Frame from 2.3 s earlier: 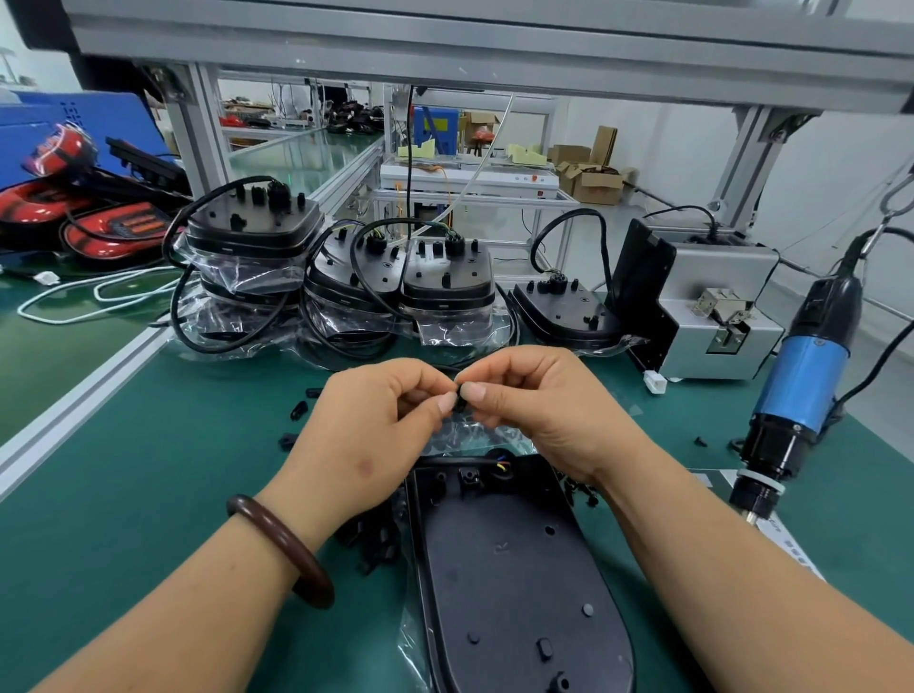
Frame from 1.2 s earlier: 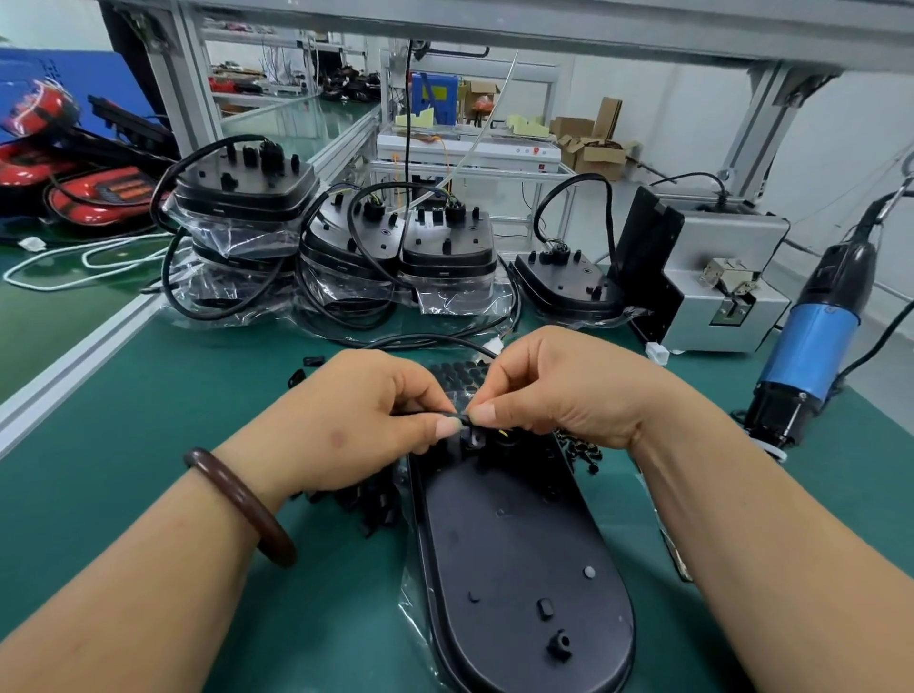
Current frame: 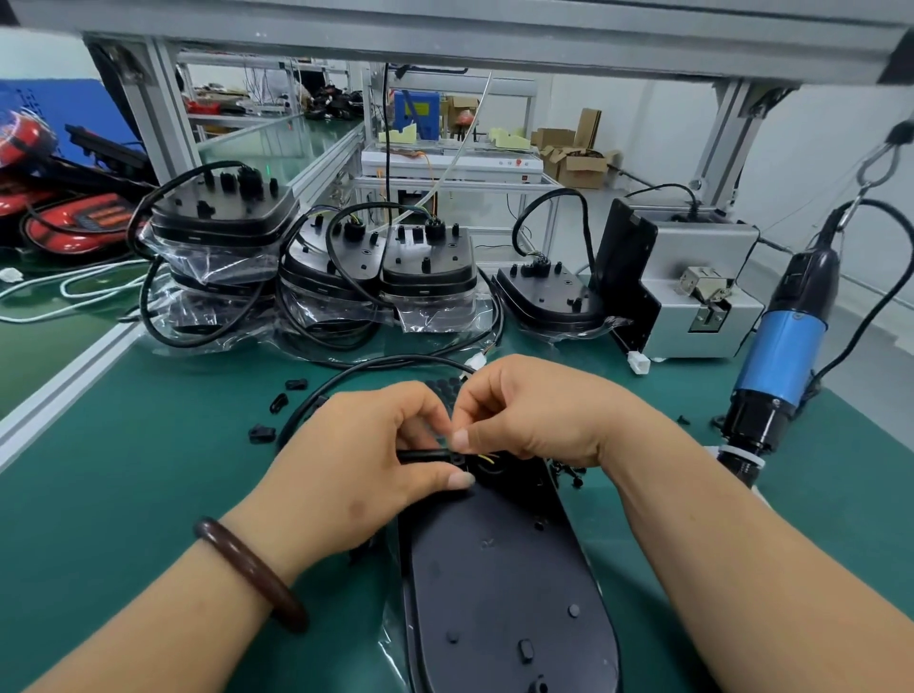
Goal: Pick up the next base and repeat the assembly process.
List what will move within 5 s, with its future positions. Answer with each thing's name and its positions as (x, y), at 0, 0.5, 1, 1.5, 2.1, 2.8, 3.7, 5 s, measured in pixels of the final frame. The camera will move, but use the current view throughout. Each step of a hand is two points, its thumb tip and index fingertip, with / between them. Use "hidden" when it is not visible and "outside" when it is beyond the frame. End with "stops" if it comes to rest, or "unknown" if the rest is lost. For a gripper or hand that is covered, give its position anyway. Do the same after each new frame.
black cable with white connector: (378, 361) (382, 359) (377, 363) (369, 366) (368, 367) (372, 364) (362, 375) (430, 447)
left hand: (478, 484)/(450, 437) (472, 487)/(468, 453) (469, 488)/(470, 455) (463, 492)/(466, 450) (476, 476)/(474, 422) (475, 464)/(462, 446) (464, 455)/(484, 443) (468, 468)/(470, 455)
right hand: (451, 446)/(458, 445) (537, 365)/(536, 370) (607, 420)/(615, 425) (522, 381)/(529, 383) (460, 450)/(461, 449) (464, 457)/(466, 444) (469, 472)/(471, 460) (472, 452)/(464, 451)

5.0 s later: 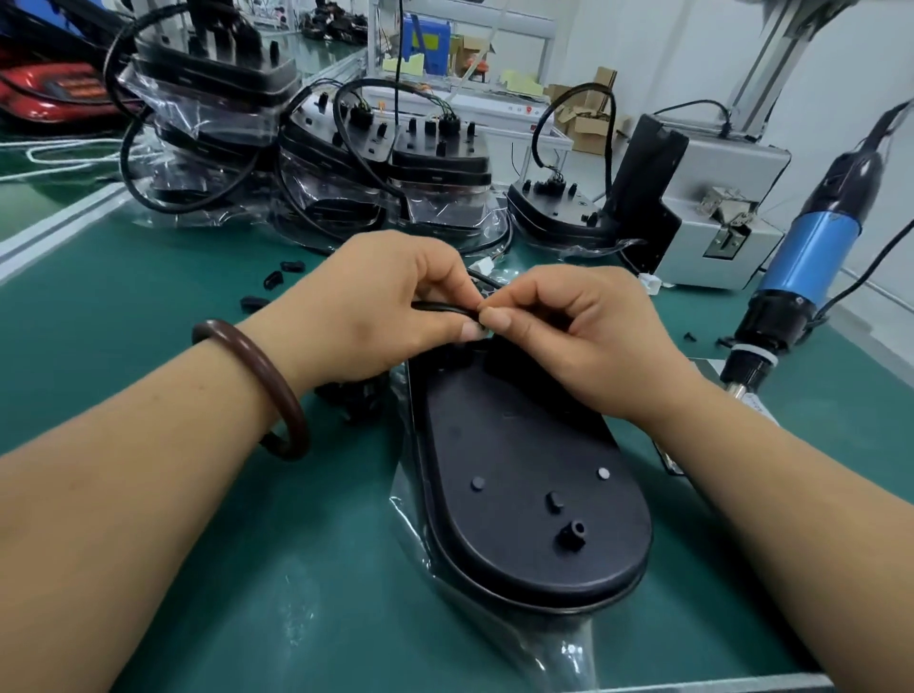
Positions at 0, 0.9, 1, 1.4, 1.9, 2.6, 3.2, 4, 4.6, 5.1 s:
black cable with white connector: (443, 307) (468, 274) (470, 271) (428, 245) (380, 238) (412, 248) (413, 249) (438, 261) (416, 242) (385, 231)
small black cable clamp: (481, 319) (469, 334) (471, 331) (484, 332) (485, 332) (476, 322) (472, 323) (473, 324) (477, 317) (489, 323)
left hand: (480, 335)/(485, 317) (463, 328)/(484, 335) (463, 329)/(484, 331) (503, 361)/(496, 326) (493, 358)/(507, 327) (466, 310)/(486, 312) (464, 321)/(488, 307) (458, 319)/(477, 318) (504, 348)/(504, 309) (499, 340)/(497, 315)
right hand: (488, 313)/(479, 314) (491, 338)/(487, 337) (492, 339)/(500, 349) (516, 350)/(515, 363) (496, 349)/(478, 325) (489, 326)/(485, 332) (490, 331)/(508, 347) (493, 330)/(505, 346) (495, 334)/(511, 355) (551, 287)/(505, 292)

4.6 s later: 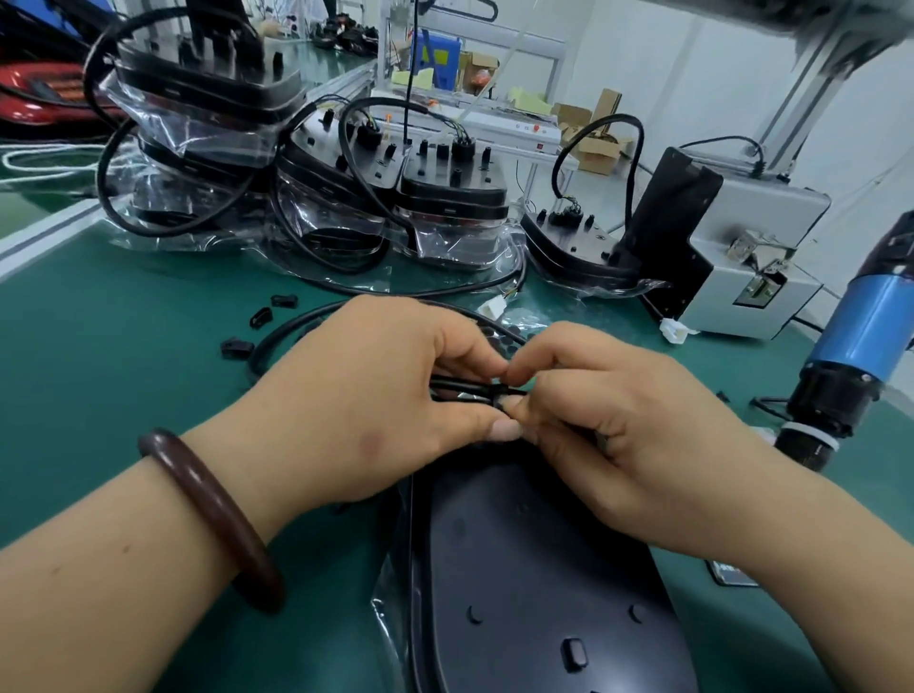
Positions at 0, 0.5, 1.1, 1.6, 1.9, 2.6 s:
black cable with white connector: (428, 302) (392, 285) (446, 295) (460, 292) (407, 293) hidden
small black cable clamp: (497, 391) (511, 399) (516, 403) (521, 403) (509, 403) hidden
left hand: (531, 437)/(529, 384) (522, 420)/(521, 390) (533, 433)/(526, 389) (545, 432)/(509, 374) (516, 430)/(511, 408) unknown
right hand: (517, 413)/(534, 437) (590, 365)/(534, 370) (724, 270)/(723, 331) (815, 278)/(854, 323) (817, 294)/(827, 302) unknown

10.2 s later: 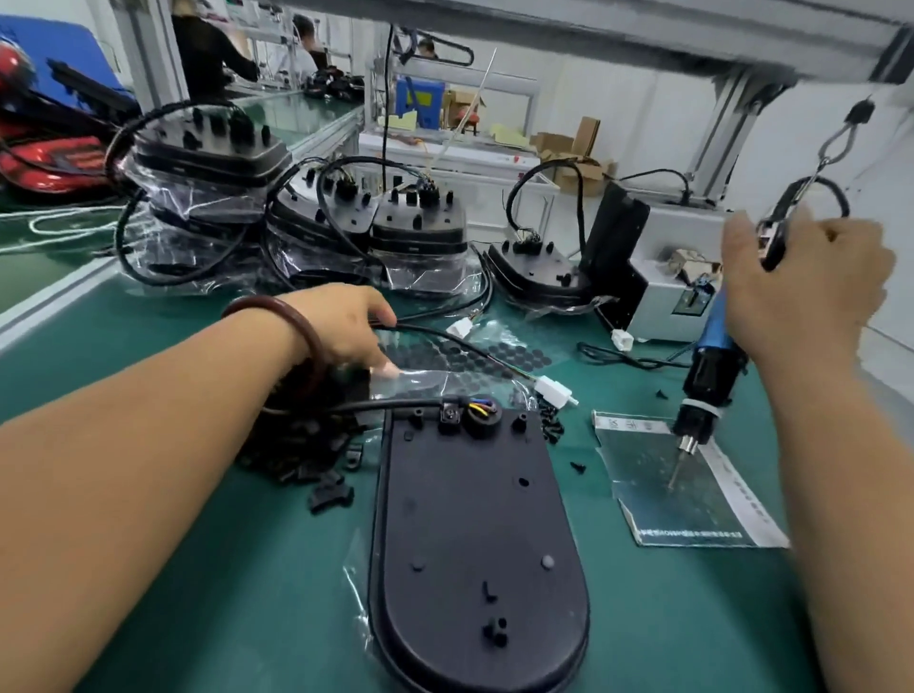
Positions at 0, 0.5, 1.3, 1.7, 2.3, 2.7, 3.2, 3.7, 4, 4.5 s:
blue and black electric screwdriver: (725, 321) (755, 320) stops
clear sheet of black round pads: (457, 357) (392, 360) (405, 346) (414, 340) (403, 341) (407, 347) (497, 400) stops
small black round pad: hidden hidden hidden (402, 292) (402, 293) (435, 299) (525, 432) (526, 463) stops
left hand: (401, 375)/(395, 324) (374, 333)/(385, 278) (393, 317)/(394, 273) (399, 310)/(398, 277) (392, 315)/(383, 274) (403, 277)/(417, 255) (480, 441)/(485, 401) (486, 454)/(491, 434) (484, 458)/(476, 451) (475, 461)/(480, 463)
right hand: (738, 215)/(774, 245) (393, 315)/(385, 305) (394, 310)/(407, 296) (392, 303)/(404, 300) (406, 292)/(411, 298) (437, 298)/(442, 308) (522, 429)/(541, 439) (529, 462)/(531, 463) (531, 465)/(529, 468) (530, 468)/(533, 471)

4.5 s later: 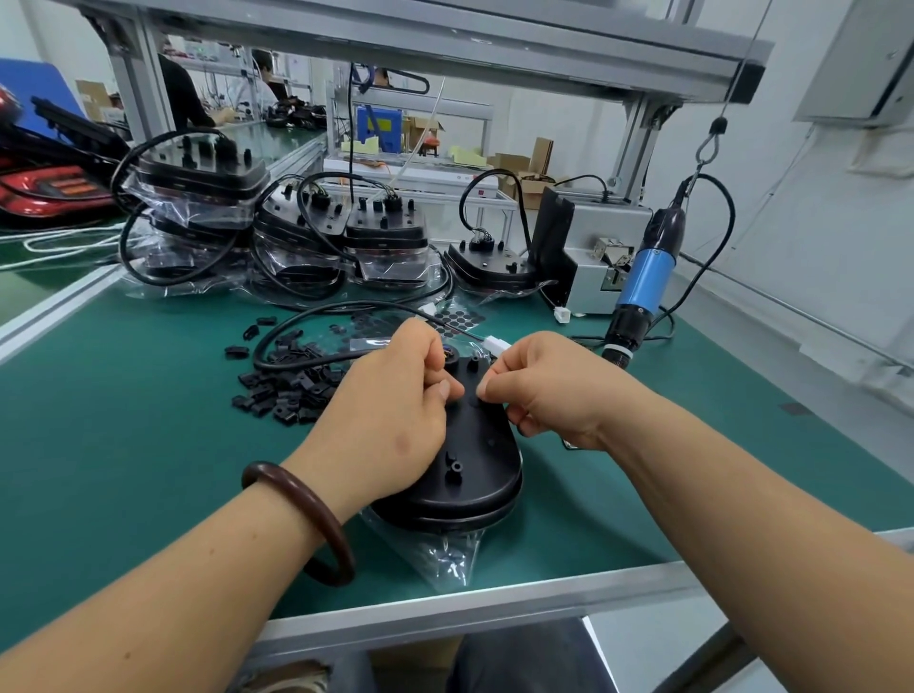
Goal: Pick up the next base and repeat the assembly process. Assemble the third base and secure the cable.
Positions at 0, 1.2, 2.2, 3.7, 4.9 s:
black oval plastic base: (453, 446) (453, 446) (453, 446) (453, 446) (306, 339)
black cable with white connector: (326, 309) (324, 304) (385, 204) (438, 438) (363, 349)
left hand: (436, 382)/(437, 373) (462, 394)/(475, 390) (411, 174)/(404, 148) (358, 384)/(379, 367) (239, 303)/(188, 253)
right hand: (481, 394)/(482, 395) (507, 347)/(506, 373) (454, 211)/(467, 242) (513, 354)/(489, 349) (472, 284)/(492, 342)

